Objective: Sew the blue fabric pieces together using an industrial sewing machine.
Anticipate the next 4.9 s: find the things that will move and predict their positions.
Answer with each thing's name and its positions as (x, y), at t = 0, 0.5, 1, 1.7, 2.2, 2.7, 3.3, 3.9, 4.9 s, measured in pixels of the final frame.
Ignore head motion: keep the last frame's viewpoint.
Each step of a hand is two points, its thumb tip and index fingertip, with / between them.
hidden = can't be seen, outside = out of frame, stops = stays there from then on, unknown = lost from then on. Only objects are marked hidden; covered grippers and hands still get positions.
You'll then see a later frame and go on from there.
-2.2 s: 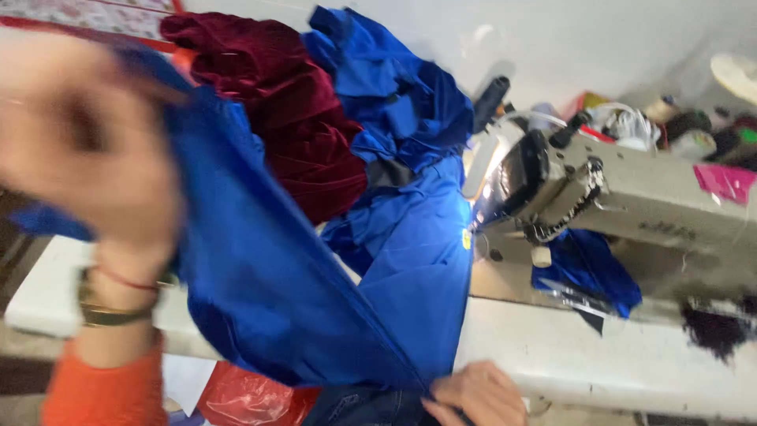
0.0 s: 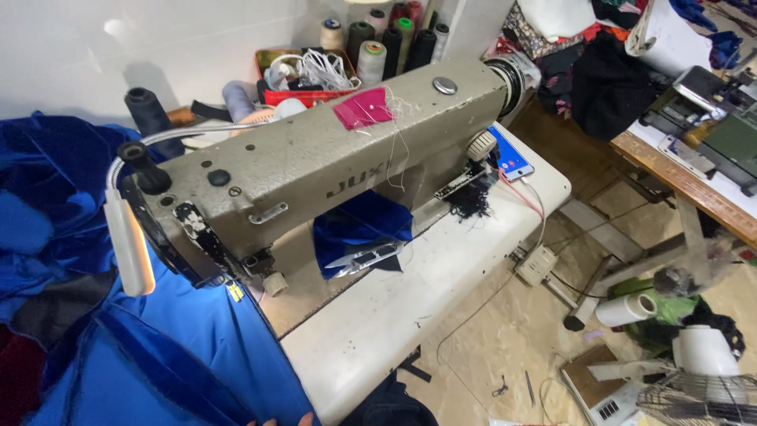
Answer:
blue fabric garment being sewn: hidden hidden (153, 367) (134, 389) (141, 371) (116, 400) (140, 412) (167, 398) (178, 401)

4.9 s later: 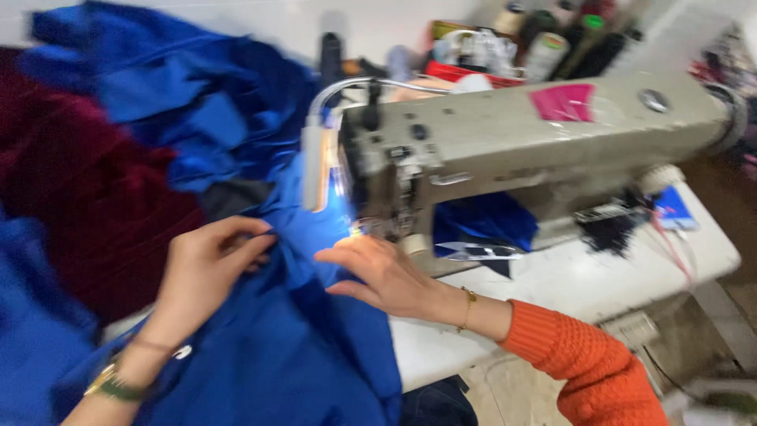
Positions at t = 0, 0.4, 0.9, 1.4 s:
blue fabric garment being sewn: (278, 302) (264, 318) (257, 320) (272, 309)
right hand: (329, 290)/(318, 256) (279, 247)/(278, 229) (281, 235)/(285, 231) (286, 234)/(284, 224)

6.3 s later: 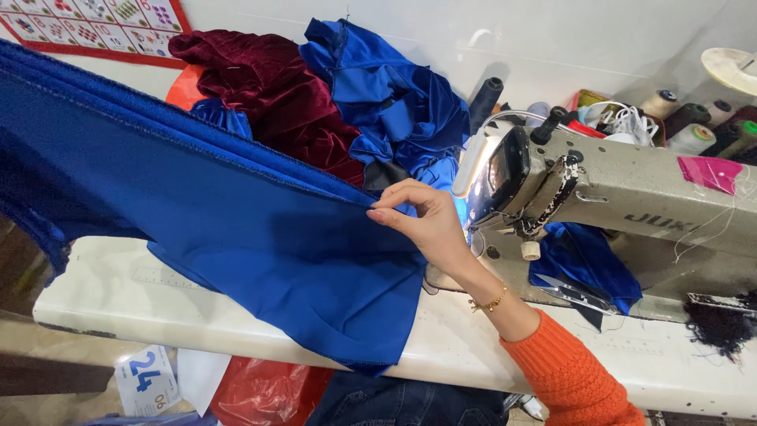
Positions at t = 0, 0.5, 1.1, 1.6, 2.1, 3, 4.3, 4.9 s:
blue fabric garment being sewn: (290, 231) (295, 230) (385, 272) (374, 268) (373, 266) (366, 271) (351, 280) (357, 275)
right hand: (371, 214)/(372, 207) (376, 206)/(383, 196) (460, 420)/(461, 418) outside/(464, 425) outside outside/(459, 417) (489, 305)/(467, 304) (478, 311)/(466, 309)

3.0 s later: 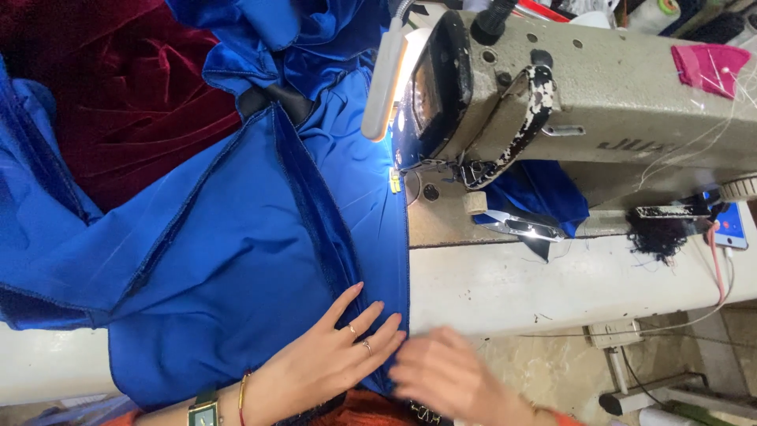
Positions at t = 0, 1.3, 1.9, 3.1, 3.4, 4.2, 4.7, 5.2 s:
blue fabric garment being sewn: (266, 225) (252, 237) (257, 231) (274, 213) (278, 211) (274, 223) (267, 226) (266, 234)
left hand: (365, 352)/(405, 337) (360, 405)/(393, 371) (366, 393)/(396, 358) (373, 388)/(393, 325) (377, 362)/(394, 322) (376, 358)/(403, 341) (383, 378)/(403, 356) (373, 394)/(403, 375)
right hand: (395, 383)/(394, 370) (422, 236)/(397, 241) (410, 247)/(394, 250) (401, 355)/(405, 361) (400, 353)/(404, 357) (413, 339)/(403, 317) (419, 235)/(407, 235) (417, 248)/(400, 247)

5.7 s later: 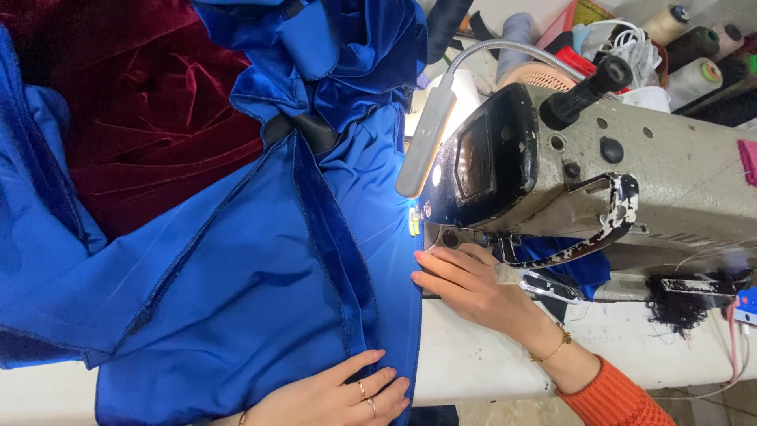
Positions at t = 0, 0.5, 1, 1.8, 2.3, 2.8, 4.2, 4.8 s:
blue fabric garment being sewn: (282, 248) (282, 244) (282, 247) (284, 245) (284, 246) (290, 249) (329, 201) (324, 196)
left hand: (374, 425)/(407, 408) outside/(410, 405) (378, 423)/(413, 400) (392, 417)/(417, 388) (399, 411)/(418, 380) (403, 414)/(424, 378) (399, 375)/(422, 344) (392, 370)/(418, 350)
right hand: (434, 274)/(417, 277) (436, 279)/(418, 271) (436, 280)/(419, 272) (439, 282)/(421, 271) (437, 283)/(423, 268) (444, 282)/(427, 268) outside outside

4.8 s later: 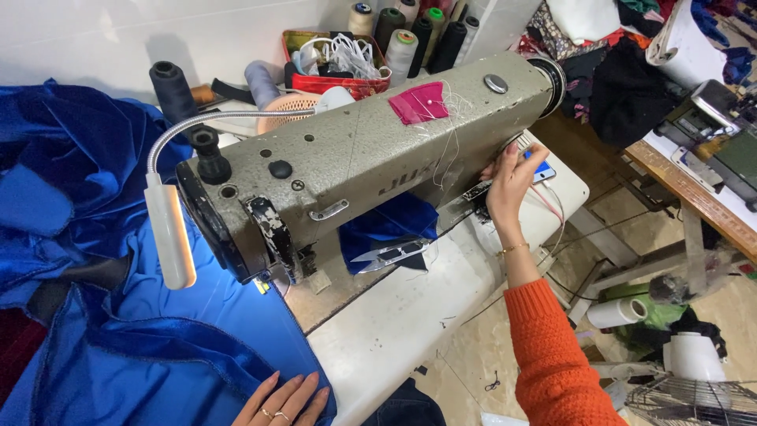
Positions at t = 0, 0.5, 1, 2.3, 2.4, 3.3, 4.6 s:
blue fabric garment being sewn: (148, 331) (149, 339) (146, 373) (123, 382) (118, 383) (116, 390) (121, 388)
cream ribbed stitch-length dial: (522, 143) (514, 147) (501, 154) hidden hidden hidden hidden
left hand: outside/(334, 393) outside/(332, 395) outside/(329, 399) outside/(314, 388) outside/(312, 387) outside/(299, 381) (283, 403)/(287, 356)
right hand: (516, 146)/(519, 155) (524, 142)/(509, 157) (341, 290)/(327, 289) (342, 280)/(304, 288) (321, 299)/(291, 296) (315, 338)/(304, 355) (322, 345)/(288, 334)

